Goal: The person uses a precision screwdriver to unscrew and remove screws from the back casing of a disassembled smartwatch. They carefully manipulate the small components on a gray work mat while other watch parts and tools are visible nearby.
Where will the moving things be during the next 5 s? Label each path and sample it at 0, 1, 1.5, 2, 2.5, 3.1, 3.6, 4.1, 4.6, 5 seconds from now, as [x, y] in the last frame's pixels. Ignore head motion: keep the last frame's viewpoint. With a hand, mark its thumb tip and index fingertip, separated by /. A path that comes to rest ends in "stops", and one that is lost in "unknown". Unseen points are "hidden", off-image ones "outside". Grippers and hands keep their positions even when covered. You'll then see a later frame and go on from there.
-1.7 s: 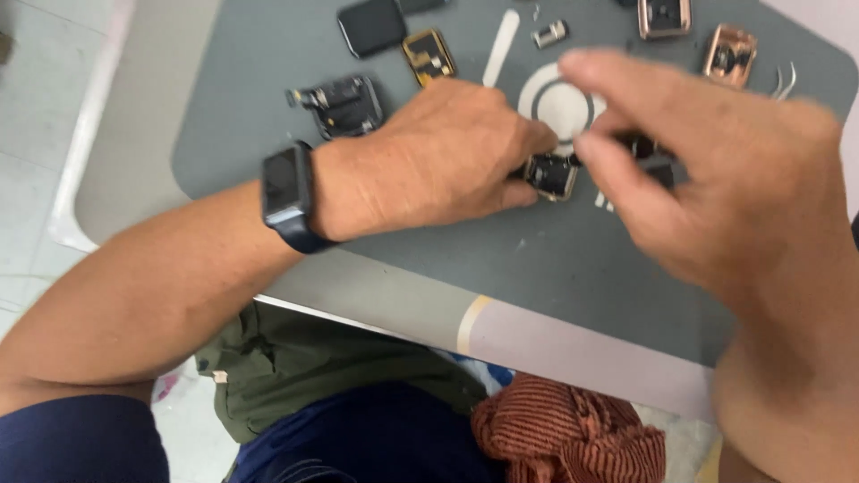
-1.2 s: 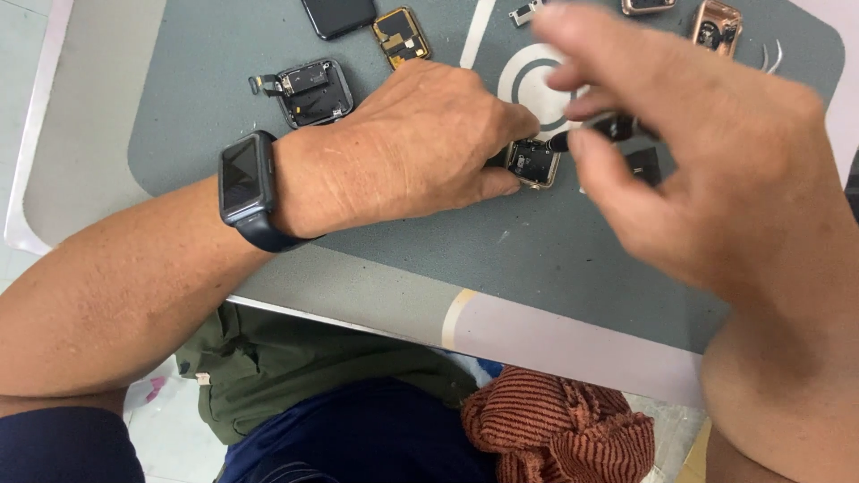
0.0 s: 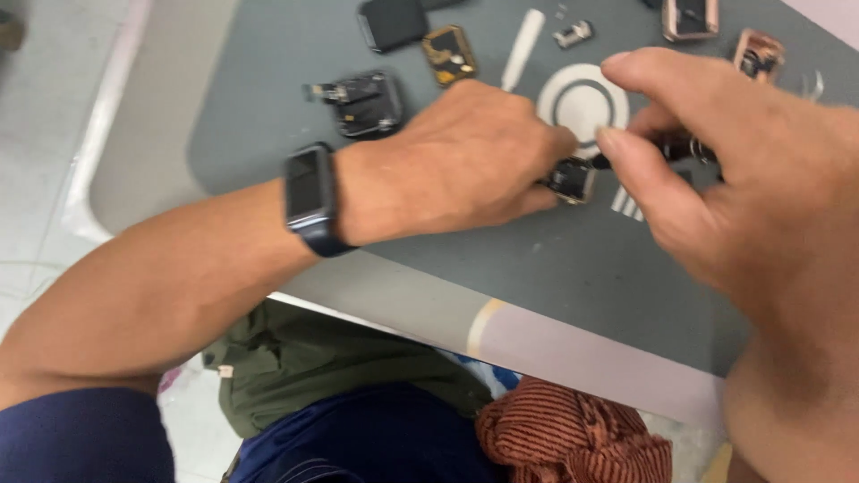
black precision screwdriver: [667, 149] [674, 157] [660, 168] [682, 151] [667, 161] [674, 153] [670, 157] [679, 150] [672, 154] [671, 156]
right hand: [635, 112]/[613, 80] [651, 125]/[610, 87] [661, 154]/[600, 113] [651, 129]/[619, 85] [663, 154]/[610, 80] [666, 136]/[629, 56] [639, 139]/[611, 86] [670, 130]/[636, 79] [653, 147]/[625, 71] [651, 141]/[612, 77]

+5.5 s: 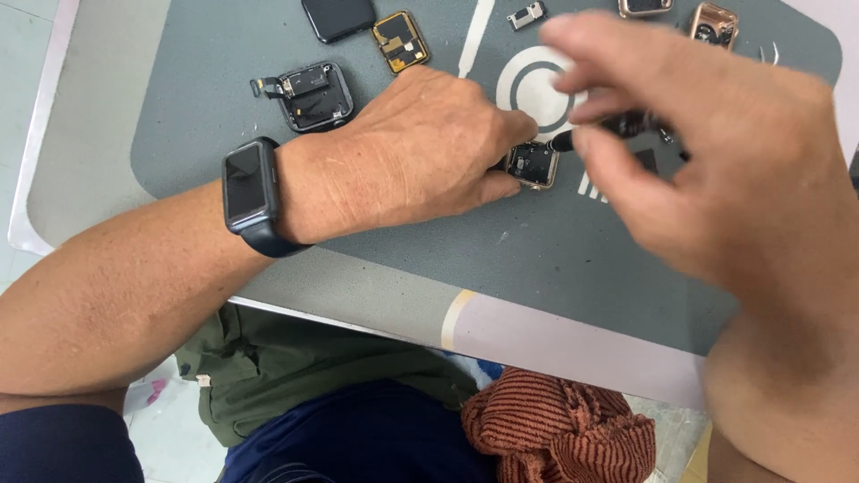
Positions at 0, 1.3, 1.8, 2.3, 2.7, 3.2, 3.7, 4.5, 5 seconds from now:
left hand: [509, 183]/[492, 145] [509, 181]/[502, 142] [508, 179]/[498, 148] [506, 181]/[509, 141] [506, 182]/[500, 145] [507, 179]/[499, 141] [506, 181]/[495, 144] [507, 183]/[502, 138] [506, 182]/[495, 141]
right hand: [606, 113]/[555, 49] [606, 123]/[570, 9] [603, 101]/[558, 47] [604, 117]/[555, 26] [622, 123]/[560, 40] [601, 102]/[565, 40] [627, 118]/[559, 19] [594, 105]/[568, 24] [614, 114]/[565, 28]

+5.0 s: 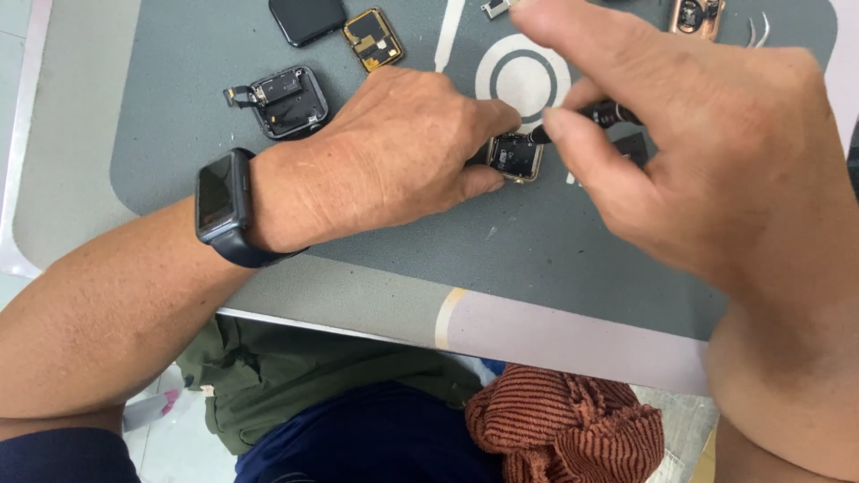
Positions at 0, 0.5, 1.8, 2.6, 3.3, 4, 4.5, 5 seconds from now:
black precision screwdriver: [597, 115] [603, 113] [604, 111] [601, 116] [608, 121] [600, 114] [582, 138] [603, 120]
right hand: [592, 103]/[532, 18] [552, 83]/[544, 25] [563, 88]/[542, 36] [574, 110]/[566, 89] [551, 92]/[592, 118] [570, 98]/[531, 51] [583, 125]/[510, 87] [584, 112]/[537, 64]

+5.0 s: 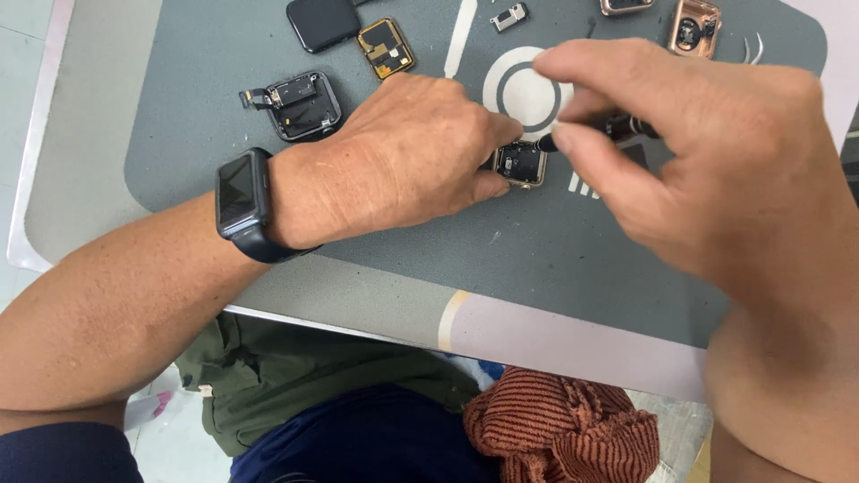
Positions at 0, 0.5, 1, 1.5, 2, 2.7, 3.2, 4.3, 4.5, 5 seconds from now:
black precision screwdriver: [608, 129] [596, 137] [611, 125] [602, 129] [613, 123] [608, 123] [596, 142] [608, 130] [587, 148] [615, 125]
right hand: [589, 121]/[546, 74] [590, 128]/[534, 80] [585, 110]/[557, 77] [593, 128]/[542, 65] [578, 120]/[548, 50] [587, 113]/[548, 53] [580, 141]/[535, 93] [586, 110]/[544, 73] [588, 138]/[521, 99] [579, 116]/[552, 63]

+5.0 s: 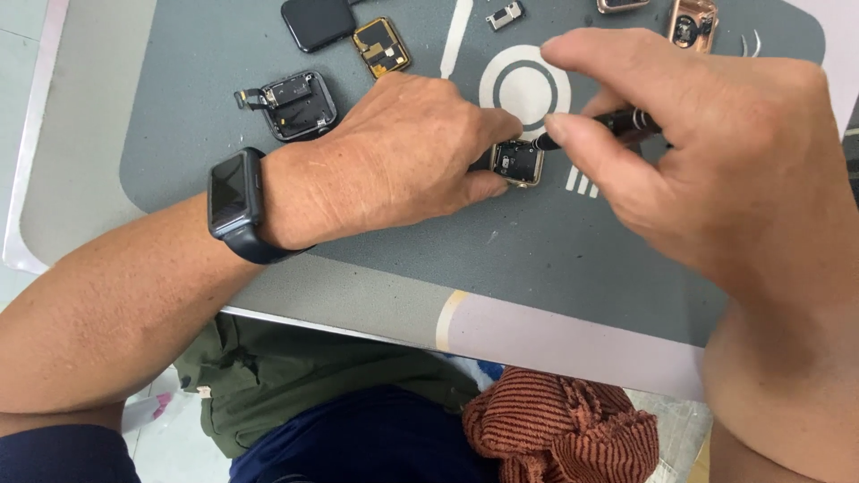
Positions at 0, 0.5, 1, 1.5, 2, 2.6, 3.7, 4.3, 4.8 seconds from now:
black precision screwdriver: [609, 123] [588, 141] [612, 124] [599, 130] [586, 131] [595, 130] [582, 70] [586, 50] [602, 69]
left hand: [495, 183]/[484, 145] [495, 183]/[480, 147] [497, 185]/[487, 143] [495, 183]/[483, 146] [495, 184]/[487, 143] [496, 184]/[487, 141] [488, 167]/[504, 118] [496, 160]/[503, 138] [492, 168]/[508, 117]
right hand: [574, 114]/[546, 61] [589, 132]/[522, 91] [579, 116]/[550, 68] [578, 114]/[535, 61] [574, 130]/[525, 41] [583, 120]/[538, 47] [558, 58]/[575, 74] [567, 61]/outside [570, 69]/outside

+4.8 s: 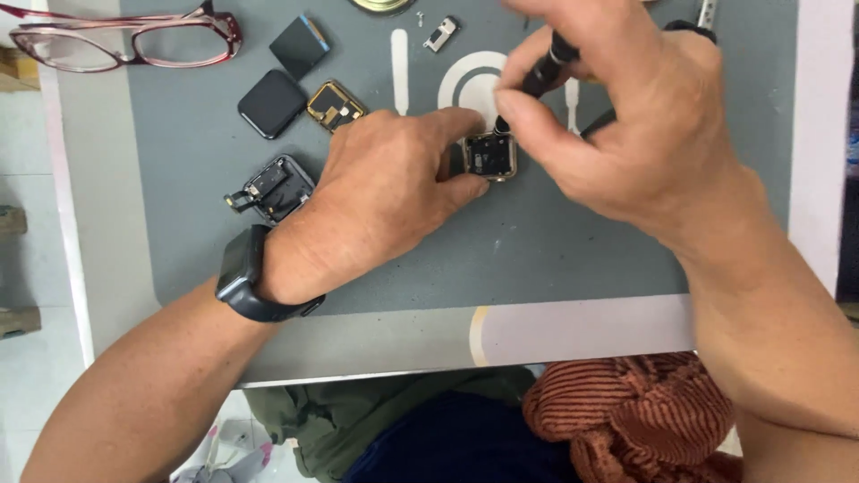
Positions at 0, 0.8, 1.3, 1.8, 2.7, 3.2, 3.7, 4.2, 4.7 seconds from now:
black precision screwdriver: [541, 76] [557, 95] [548, 112] [557, 124] [541, 129] [552, 111] [542, 124] hidden hidden
left hand: [474, 184]/[476, 129] [477, 183]/[484, 137] [474, 188]/[477, 162] [474, 190]/[471, 169] [476, 188]/[488, 131] [475, 188]/[477, 150] [476, 189]/[481, 150] [455, 179]/[426, 186] [447, 178]/[426, 186]
right hand: [512, 80]/[516, 5] [534, 82]/[512, 38] [534, 90]/[500, 65] [523, 74]/[503, 62] [514, 91]/[480, 72] [545, 89]/[491, 51] [530, 84]/[490, 77] [519, 101]/[470, 86] [548, 111]/[472, 111]

